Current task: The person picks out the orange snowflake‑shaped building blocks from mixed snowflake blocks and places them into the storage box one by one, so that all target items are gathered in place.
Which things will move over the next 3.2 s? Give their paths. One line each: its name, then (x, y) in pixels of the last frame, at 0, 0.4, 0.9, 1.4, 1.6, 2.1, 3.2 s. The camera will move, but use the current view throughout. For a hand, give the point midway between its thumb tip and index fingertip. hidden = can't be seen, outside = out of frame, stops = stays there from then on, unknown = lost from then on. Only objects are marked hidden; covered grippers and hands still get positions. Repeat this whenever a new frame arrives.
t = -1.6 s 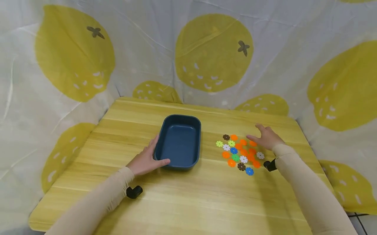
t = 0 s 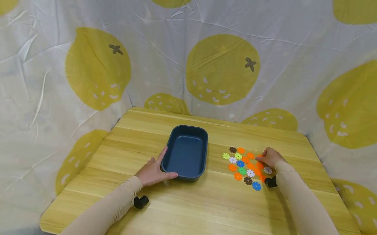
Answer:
orange snowflake block: (260, 157) (261, 155) (261, 158) (244, 136) (233, 128) (203, 123) (180, 139)
right hand: (258, 159) (257, 157) (257, 156) (240, 133) (229, 125) (199, 121) (179, 137)

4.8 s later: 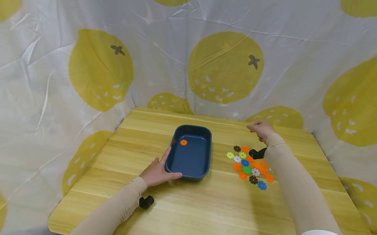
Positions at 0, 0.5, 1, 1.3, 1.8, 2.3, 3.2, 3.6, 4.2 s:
orange snowflake block: (255, 154) (255, 154) (255, 154) (255, 154) (256, 153) (250, 139) (205, 126) (194, 131) (188, 139)
right hand: (244, 127) (255, 150) (252, 155) (253, 155) (255, 152) (247, 137) (203, 123) (192, 129) (187, 136)

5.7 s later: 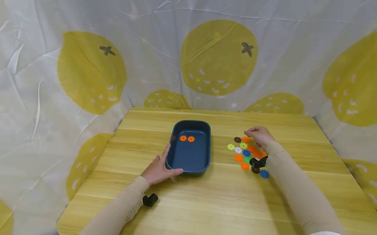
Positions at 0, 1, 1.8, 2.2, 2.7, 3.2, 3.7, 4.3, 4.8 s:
orange snowflake block: (246, 140) (246, 139) (247, 139) (250, 137) (244, 121) (217, 112) (194, 118) (182, 131) (186, 140)
right hand: (242, 133) (243, 140) (246, 140) (250, 137) (241, 120) (215, 111) (192, 117) (180, 131) (180, 136)

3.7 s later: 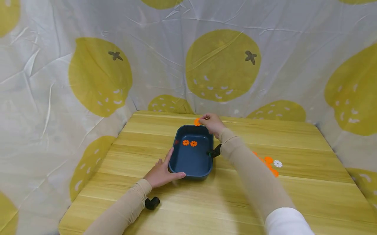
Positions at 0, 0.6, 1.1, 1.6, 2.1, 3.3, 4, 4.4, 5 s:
orange snowflake block: (197, 122) (185, 135) (189, 144) stops
orange snowflake block: (254, 155) (254, 155) (254, 155) (254, 155) (254, 155) (254, 155) (254, 155) (254, 152) (246, 134)
right hand: (195, 121) (183, 134) (183, 140) (183, 134) (202, 123) (250, 153) (251, 154) (252, 150) (245, 133)

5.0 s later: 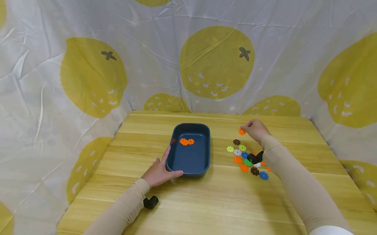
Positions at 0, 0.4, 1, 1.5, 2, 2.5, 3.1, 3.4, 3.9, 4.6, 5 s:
orange snowflake block: (242, 131) (228, 125) (195, 128) (183, 137) (185, 147) stops
orange snowflake block: (264, 155) (264, 155) (264, 155) (264, 155) (264, 155) (264, 155) (264, 155) (264, 155) (264, 154) (264, 153) (264, 147)
right hand: (240, 129) (226, 123) (192, 126) (180, 134) (179, 137) (182, 133) (231, 134) (255, 147) (261, 155) (262, 153) (262, 146)

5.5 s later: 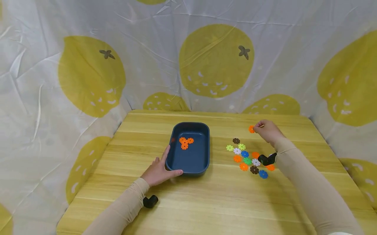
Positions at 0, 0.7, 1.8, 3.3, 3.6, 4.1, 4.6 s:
orange snowflake block: (252, 129) (215, 118) (190, 136) (188, 141) stops
right hand: (251, 129) (214, 117) (184, 135) (214, 130) (238, 139) (252, 154) (252, 155)

